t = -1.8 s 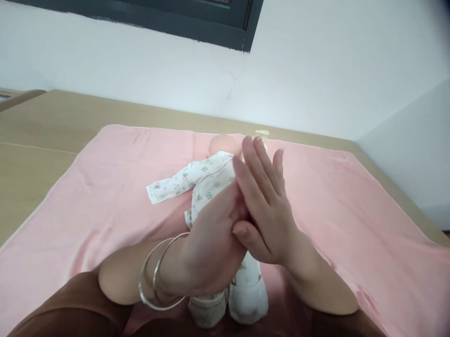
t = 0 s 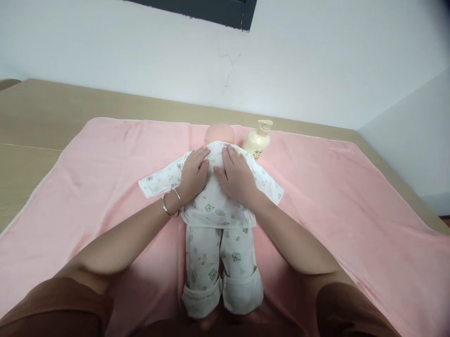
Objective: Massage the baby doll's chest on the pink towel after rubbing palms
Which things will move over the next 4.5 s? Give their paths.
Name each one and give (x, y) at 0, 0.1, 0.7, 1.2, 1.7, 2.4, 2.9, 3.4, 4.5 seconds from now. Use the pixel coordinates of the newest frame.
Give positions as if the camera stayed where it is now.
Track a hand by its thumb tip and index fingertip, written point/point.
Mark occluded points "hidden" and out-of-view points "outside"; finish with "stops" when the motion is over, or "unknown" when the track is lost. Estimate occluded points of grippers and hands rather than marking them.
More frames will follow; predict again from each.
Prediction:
pale yellow pump lotion bottle: (257, 141) (257, 141) (257, 141) (257, 141) (257, 141) (257, 141) (260, 139) (270, 144) (282, 142)
right hand: (215, 168)/(222, 150) (213, 173)/(222, 154) (209, 182)/(209, 163) (217, 175)/(220, 159) (213, 179)/(213, 160) (229, 160)/(224, 147) (250, 145)/(264, 127) (264, 146)/(278, 127) (278, 138)/(299, 124)

